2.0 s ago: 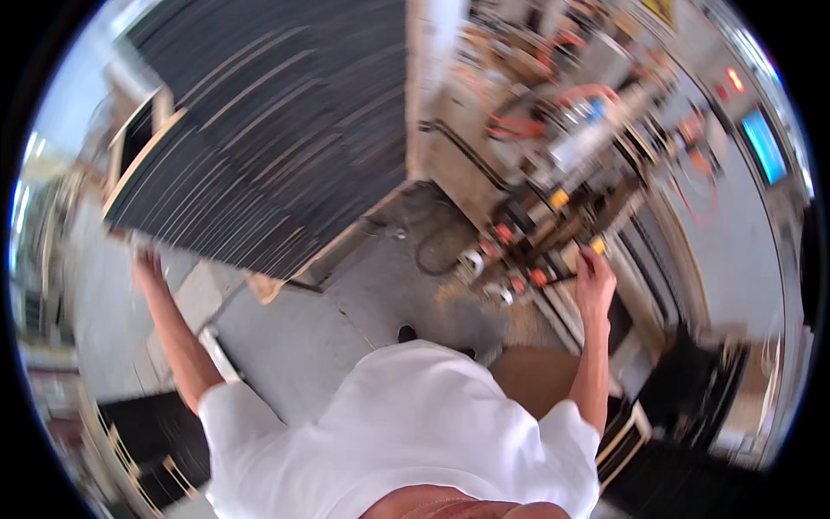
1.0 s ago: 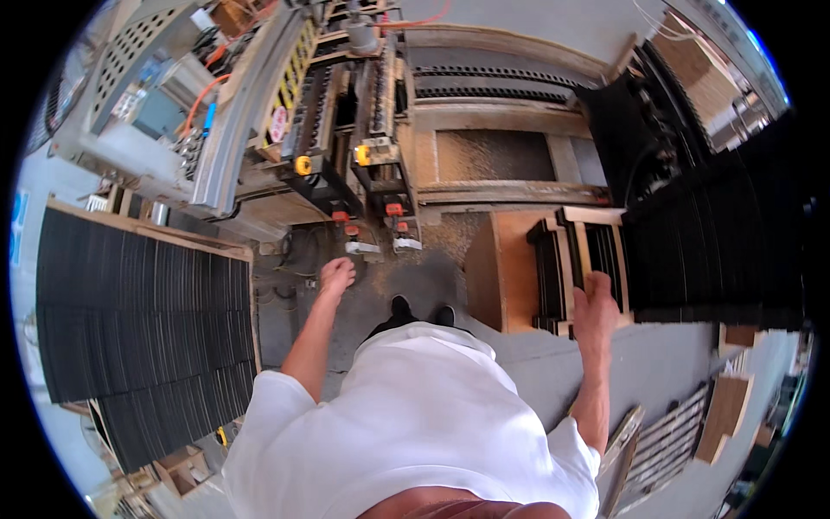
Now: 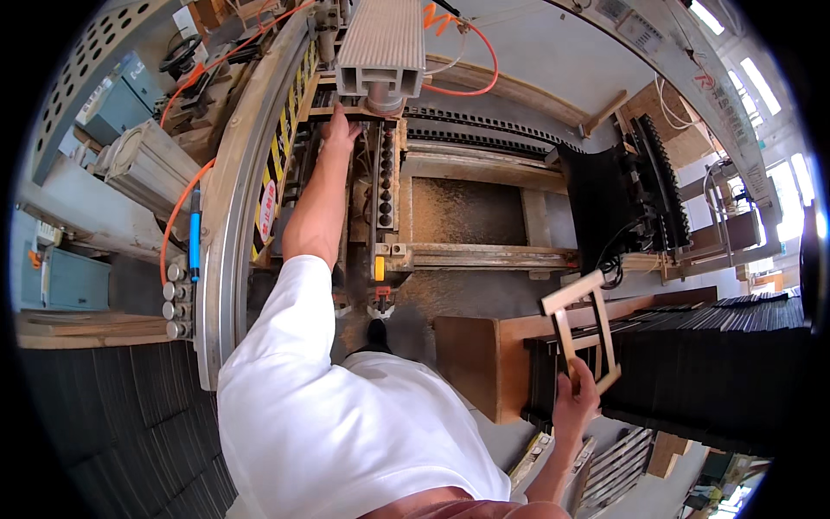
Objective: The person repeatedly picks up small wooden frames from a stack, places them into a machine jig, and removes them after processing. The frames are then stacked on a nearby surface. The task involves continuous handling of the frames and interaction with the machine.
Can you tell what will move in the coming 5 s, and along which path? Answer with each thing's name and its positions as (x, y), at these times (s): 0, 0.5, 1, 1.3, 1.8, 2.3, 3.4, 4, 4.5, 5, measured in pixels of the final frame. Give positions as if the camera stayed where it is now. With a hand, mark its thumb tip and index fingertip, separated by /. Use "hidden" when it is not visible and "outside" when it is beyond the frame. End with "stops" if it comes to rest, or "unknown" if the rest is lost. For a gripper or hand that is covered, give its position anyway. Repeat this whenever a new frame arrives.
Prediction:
small wooden frame: (353, 100) (349, 157) (347, 177) (342, 238) (344, 311) (317, 339) (322, 340) (321, 336) (334, 334) (341, 341)
small wooden frame: (582, 335) (428, 175) (354, 165) (340, 163) (343, 121) (340, 111) (340, 93) (341, 90) (334, 99) (337, 97)
left hand: (341, 106)/(346, 116) (349, 182)/(352, 182) (345, 204)/(348, 198) (337, 257)/(336, 246) (344, 348)/(343, 333) (317, 365)/(318, 354) (323, 365)/(324, 358) (321, 361)/(322, 354) (331, 356)/(331, 351) (337, 361)/(339, 357)
right hand: (565, 378)/(574, 362) (447, 221)/(440, 206) (375, 201)/(369, 184) (362, 196)/(355, 179) (351, 153)/(343, 142) (340, 141)/(329, 132) (331, 112)/(327, 105) (333, 112)/(323, 106) (342, 113)/(334, 106) (346, 112)/(339, 105)

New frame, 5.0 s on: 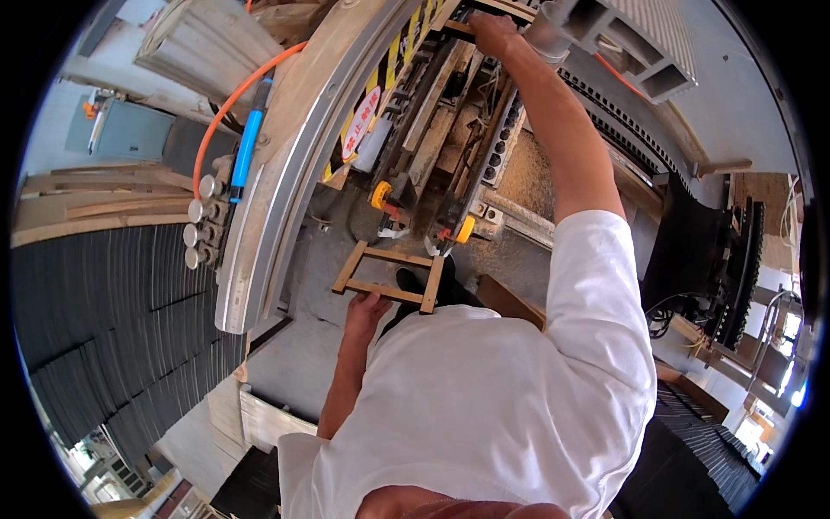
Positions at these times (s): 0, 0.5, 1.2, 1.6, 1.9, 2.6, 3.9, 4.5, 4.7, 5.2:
small wooden frame: (389, 276) (384, 283) (389, 270) (393, 264) (401, 260) (384, 289) (356, 292) (297, 332) (213, 457) (99, 421)
small wooden frame: (482, 18) (486, 27) (500, 30) (499, 29) (495, 26) (492, 13) (475, 10) (527, 25) (477, 22) (499, 22)
left hand: (376, 292)/(380, 286) (375, 300)/(376, 295) (378, 285)/(378, 285) (386, 283)/(383, 280) (391, 275)/(390, 274) (379, 301)/(382, 300) (357, 304)/(356, 301) (295, 366)/(285, 353) (218, 490)/(210, 472) (102, 451)/(107, 442)
right hand: (487, 37)/(481, 28) (470, 44)/(464, 25) (523, 83)/(534, 83) (526, 82)/(533, 85) (529, 83)/(539, 88) (483, 35)/(481, 27) (479, 27)/(473, 24) (473, 31)/(483, 19) (466, 12)/(475, 5) (342, 291)/(337, 287)

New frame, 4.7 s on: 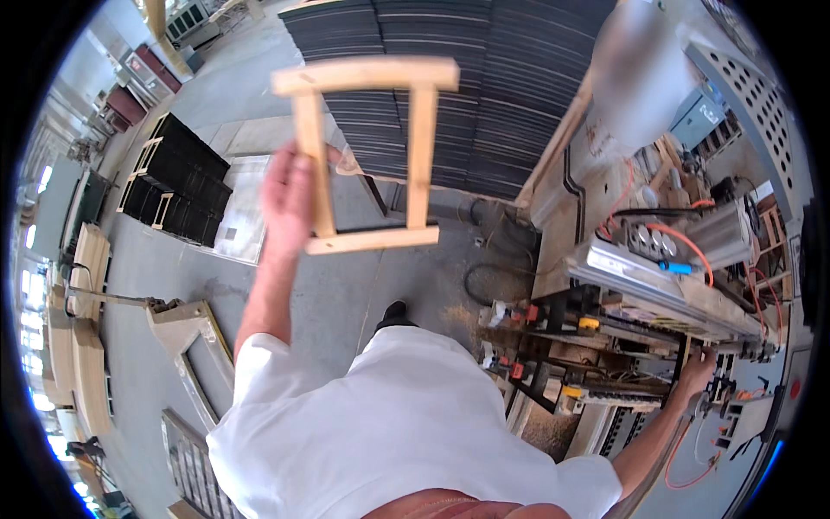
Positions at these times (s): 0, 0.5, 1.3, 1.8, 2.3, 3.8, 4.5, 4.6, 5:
small wooden frame: (367, 156) outside outside hidden hidden hidden hidden hidden hidden
small wooden frame: (694, 362) (695, 377) (695, 377) (695, 377) (695, 377) (652, 386) (564, 358) (556, 347) (523, 310)
small wooden frame: hidden hidden hidden outside outside (657, 393) (680, 369) (687, 369) (696, 376)
left hand: (315, 150)/(335, 141) outside (355, 3)/outside (443, 133)/(458, 137) (573, 365)/(572, 366) (629, 375)/(635, 376) (525, 335)/(533, 335) (513, 323)/(521, 325) (490, 291)/(493, 292)
right hand: (704, 355)/(707, 359) (557, 319)/(563, 316) (522, 370)/(537, 368) (456, 502)/(473, 508) (378, 509)/outside (626, 399)/(636, 398) (660, 378)/(666, 375) (666, 377)/(672, 373) (685, 375)/(687, 370)

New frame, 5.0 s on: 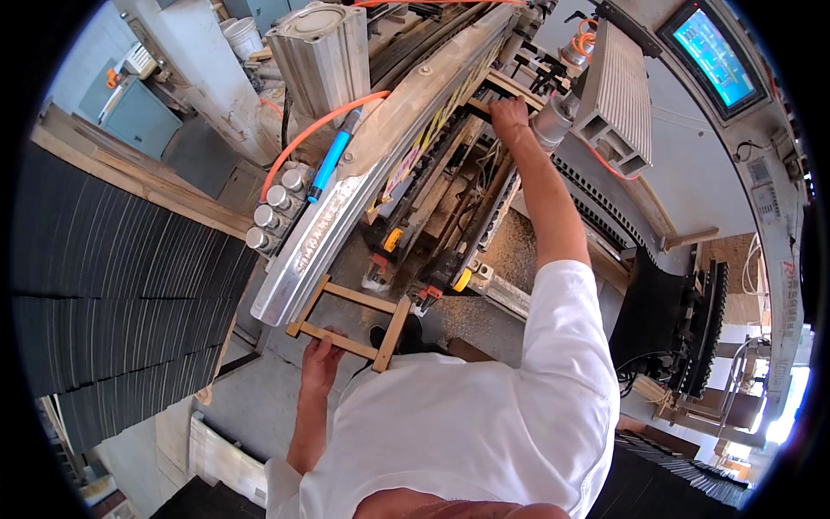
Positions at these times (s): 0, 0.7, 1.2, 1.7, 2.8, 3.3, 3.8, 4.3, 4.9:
small wooden frame: (349, 320) (365, 314) (302, 341) (89, 472) hidden hidden hidden hidden hidden
small wooden frame: (506, 99) (504, 94) (496, 94) (502, 92) (502, 92) (502, 92) (502, 92) (494, 103) (480, 158)
small wooden frame: hidden hidden hidden hidden (547, 484) (556, 471) (588, 454) (580, 399) (556, 220)
left hand: (329, 337)/(332, 328) (348, 325)/(351, 319) (295, 355)/(290, 343) unknown
right hand: (499, 114)/(494, 110) (491, 109)/(489, 104) (495, 109)/(492, 102) (478, 108)/(479, 98) (499, 403)/(511, 394) (538, 461)/(548, 458) (564, 459)/(578, 450) (548, 428)/(562, 418) (536, 256)/(536, 239)

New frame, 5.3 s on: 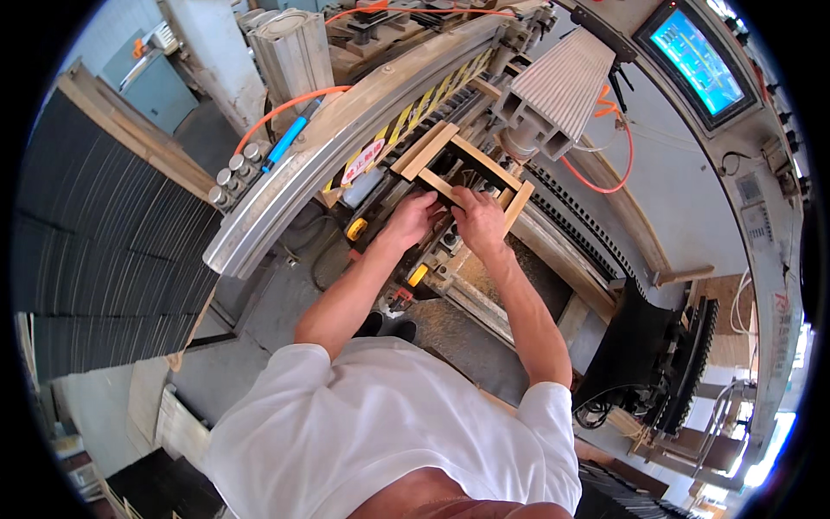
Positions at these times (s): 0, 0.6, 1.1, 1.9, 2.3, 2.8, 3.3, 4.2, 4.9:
small wooden frame: (451, 171) (352, 285) (279, 316) (312, 301) (303, 305) (130, 370) hidden hidden hidden
small wooden frame: (467, 175) (472, 142) (492, 111) (489, 112) (491, 112) (497, 108) (497, 122) stops
left hand: (435, 195)/(441, 190) (323, 304)/(327, 293) (270, 330)/(270, 322) (306, 314)/(307, 310) (294, 314)/(294, 311) (126, 394)/(126, 379) unknown
right hand: (460, 209)/(461, 192) (462, 162)/(459, 149) (485, 131)/(483, 121) (483, 127)/(483, 114) (485, 123)/(484, 110) (486, 118)/(487, 101) (392, 205)/(396, 179) (471, 385)/(489, 375) (476, 478)/(491, 477)

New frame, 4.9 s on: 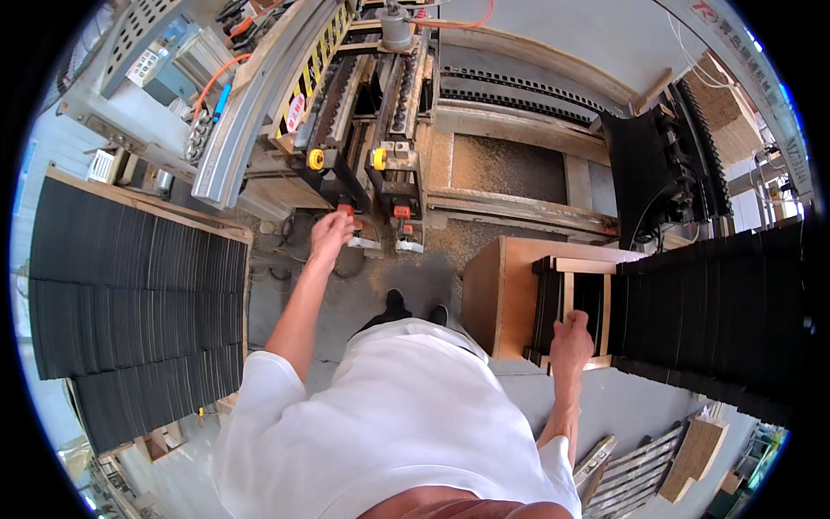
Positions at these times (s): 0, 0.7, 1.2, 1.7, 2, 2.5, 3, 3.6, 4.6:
small wooden frame: (376, 38) (376, 42) (375, 65) (363, 81) (353, 129) (312, 214) (300, 243) (325, 233) (108, 432)
small wooden frame: (585, 311) (537, 205) (445, 81) (364, 66) (363, 63) (360, 42) (368, 37) (367, 34) (355, 32)
left hand: (342, 213)/(345, 213) (363, 48)/(373, 61) (365, 80)/(371, 85) (361, 110)/(365, 103) (342, 151)/(348, 146) (304, 252)/(311, 244) (295, 274)/(302, 270) (320, 256)/(326, 254) (119, 475)/(117, 456)
right hand: (560, 325)/(574, 315) (535, 261)/(547, 252) (464, 134)/(464, 121) (379, 102)/(374, 90) (371, 89)/(365, 78) (373, 66)/(366, 59) (378, 48)/(372, 46) (373, 49)/(369, 48) (340, 41)/(343, 36)

